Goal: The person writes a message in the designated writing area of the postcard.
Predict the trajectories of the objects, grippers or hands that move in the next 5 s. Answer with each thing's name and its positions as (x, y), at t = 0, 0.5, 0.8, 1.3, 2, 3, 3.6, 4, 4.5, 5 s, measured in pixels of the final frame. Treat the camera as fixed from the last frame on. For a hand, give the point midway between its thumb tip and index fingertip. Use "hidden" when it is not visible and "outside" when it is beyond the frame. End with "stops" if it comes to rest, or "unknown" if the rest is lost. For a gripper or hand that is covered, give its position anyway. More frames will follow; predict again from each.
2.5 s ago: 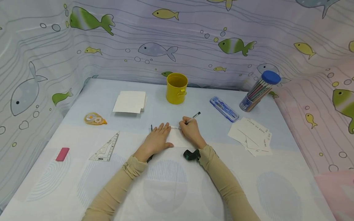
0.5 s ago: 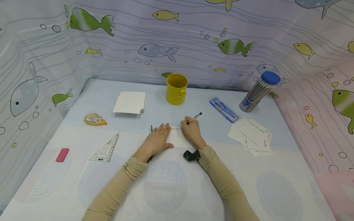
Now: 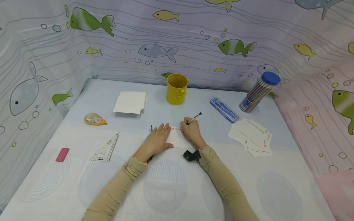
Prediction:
black ballpoint pen: (192, 120) (192, 120) (191, 120) (192, 120) (193, 119) (192, 120) (193, 119) (196, 119) (202, 119) (200, 119)

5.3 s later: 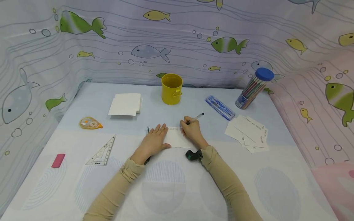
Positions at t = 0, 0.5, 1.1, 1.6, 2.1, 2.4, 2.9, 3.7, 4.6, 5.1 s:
black ballpoint pen: (193, 120) (192, 120) (191, 119) (191, 119) (190, 120) (189, 120) (186, 122) stops
right hand: (181, 124) (181, 125) (181, 125) (181, 125) (179, 125) (178, 125) (175, 127) stops

